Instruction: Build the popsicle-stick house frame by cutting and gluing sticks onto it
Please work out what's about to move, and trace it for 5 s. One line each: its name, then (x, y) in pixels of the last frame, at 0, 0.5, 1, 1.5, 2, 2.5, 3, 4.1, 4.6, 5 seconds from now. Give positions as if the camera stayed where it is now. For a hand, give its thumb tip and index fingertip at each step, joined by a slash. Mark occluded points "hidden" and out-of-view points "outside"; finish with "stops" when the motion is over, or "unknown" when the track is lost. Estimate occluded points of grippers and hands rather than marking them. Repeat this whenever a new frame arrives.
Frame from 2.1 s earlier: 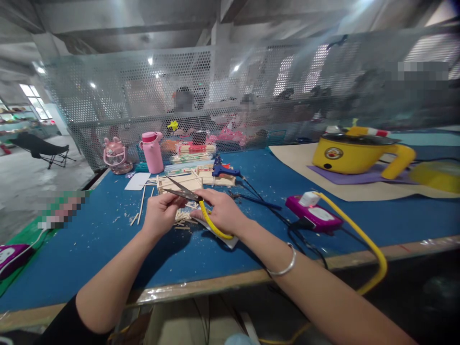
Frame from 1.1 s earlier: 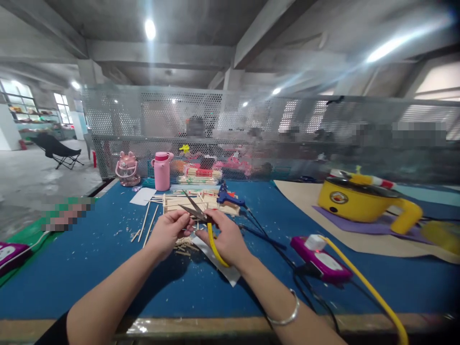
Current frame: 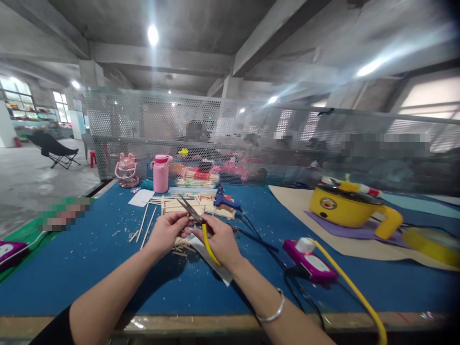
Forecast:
scissors with yellow and red handles: (202, 222) (205, 220) (201, 222) (201, 224) (201, 225) (201, 226) (203, 222) (200, 226) (208, 218) (215, 217)
short wooden stick piece: (189, 219) (192, 219) (189, 222) (190, 224) (190, 224) (190, 222) (188, 218) (186, 224) (188, 218) (198, 223)
left hand: (193, 218)/(193, 216) (192, 218)/(188, 217) (195, 225)/(189, 216) (193, 223)/(189, 219) (194, 224)/(191, 220) (192, 223)/(189, 221) (190, 219)/(188, 214) (189, 223)/(189, 221) (189, 215)/(186, 210) (198, 225)/(197, 225)
right hand: (194, 231)/(197, 218) (201, 230)/(199, 215) (202, 232)/(198, 214) (200, 234)/(194, 217) (201, 233)/(195, 217) (200, 235)/(193, 220) (197, 234)/(195, 219) (196, 237)/(193, 220) (197, 225)/(197, 218) (201, 221)/(203, 214)

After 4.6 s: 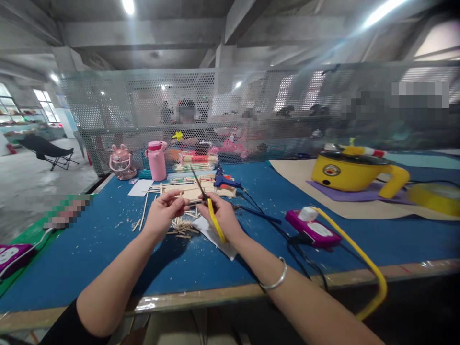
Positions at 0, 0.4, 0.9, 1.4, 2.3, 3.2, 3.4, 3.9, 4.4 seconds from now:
scissors with yellow and red handles: (208, 199) (214, 197) (217, 195) (213, 199) (202, 203) (202, 205) stops
short wooden stick piece: (187, 201) (198, 205) (200, 207) (198, 210) (187, 203) (182, 208) stops
left hand: (187, 198)/(184, 194) (198, 207)/(197, 207) (198, 209)/(199, 209) (197, 213)/(202, 210) (187, 202)/(191, 200) (185, 204)/(189, 203) (188, 205)/(190, 206) stops
right hand: (197, 207)/(197, 200) (200, 202)/(202, 195) (200, 204)/(205, 193) (197, 210)/(202, 196) (192, 221)/(195, 199) (192, 229)/(193, 200) (192, 229)/(193, 201) (190, 231)/(192, 202) (188, 228)/(192, 201)

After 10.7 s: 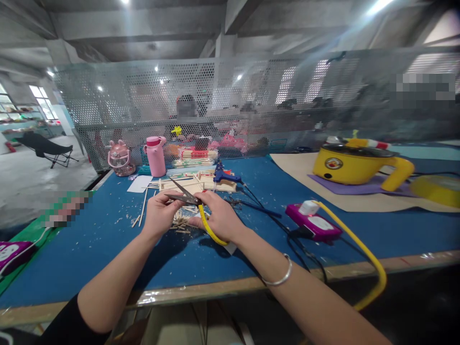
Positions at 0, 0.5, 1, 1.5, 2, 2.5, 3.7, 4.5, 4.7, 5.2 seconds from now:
scissors with yellow and red handles: (199, 203) (200, 204) (200, 204) (200, 204) (200, 204) (200, 205) (239, 186) (259, 226) (250, 223) (243, 218)
short wooden stick piece: (183, 201) (183, 202) (184, 202) (184, 201) (184, 202) (184, 202) (191, 200) (202, 215) (205, 217) (210, 220)
left hand: (185, 199)/(183, 196) (185, 201)/(184, 198) (185, 200)/(184, 199) (184, 200)/(183, 198) (184, 203)/(184, 200) (184, 201)/(184, 199) (190, 202)/(192, 197) (205, 218)/(203, 215) (208, 219)/(206, 216) (212, 216)/(213, 211)
right hand: (188, 220)/(192, 198) (189, 222)/(192, 198) (190, 219)/(193, 198) (189, 223)/(193, 198) (188, 228)/(191, 199) (188, 224)/(191, 199) (229, 195)/(233, 182) (265, 233)/(262, 230) (254, 228)/(253, 226) (211, 223)/(204, 222)

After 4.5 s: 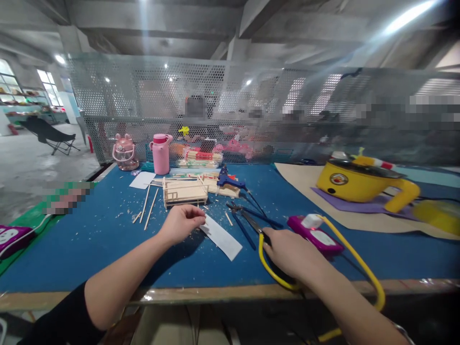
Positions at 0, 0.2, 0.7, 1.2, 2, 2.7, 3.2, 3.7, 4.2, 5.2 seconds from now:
scissors with yellow and red handles: (262, 235) (253, 231) (250, 229) stops
short wooden stick piece: (205, 218) (207, 221) (212, 224) (218, 237) (215, 232) (216, 235) (221, 221) (211, 208) (225, 203) (217, 235)
left hand: (208, 222)/(206, 218) (211, 223)/(208, 220) (215, 220)/(216, 215) (215, 238)/(212, 244) (215, 238)/(208, 240) (215, 237)/(208, 239) (217, 231)/(215, 227) (213, 214)/(213, 221) (226, 249)/(223, 239) (219, 253)/(211, 241)
right hand: (266, 242)/(263, 239) (256, 236)/(254, 233) (214, 227)/(207, 225) (230, 235)/(230, 242) (224, 236)/(222, 240) (225, 236)/(223, 243) (223, 216)/(221, 221) (210, 212)/(205, 212) (225, 206)/(220, 203) (221, 236)/(220, 242)

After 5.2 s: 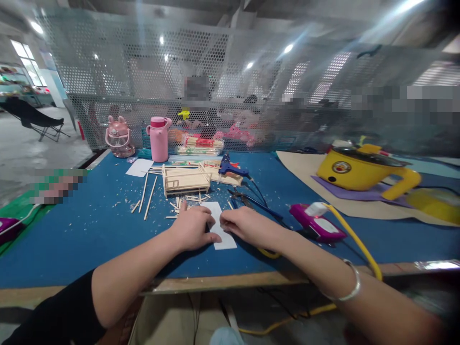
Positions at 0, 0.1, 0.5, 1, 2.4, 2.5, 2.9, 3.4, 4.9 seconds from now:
short wooden stick piece: (221, 223) (223, 225) (217, 226) (217, 226) (212, 210) (214, 213) (214, 208) (206, 194) hidden
left hand: (223, 242)/(214, 230) (224, 241)/(215, 230) (226, 238)/(216, 228) (225, 237)/(217, 226) (216, 214)/(209, 217) (216, 214)/(214, 220) (214, 207)/(212, 216) (207, 195)/(205, 206) (172, 159)/(176, 162)
right hand: (225, 225)/(224, 230) (223, 227)/(224, 231) (218, 224)/(220, 229) (217, 223)/(219, 229) (211, 202)/(216, 214) (211, 204)/(215, 216) (217, 199)/(214, 205) (206, 195)/(208, 198) (182, 182)/(181, 186)

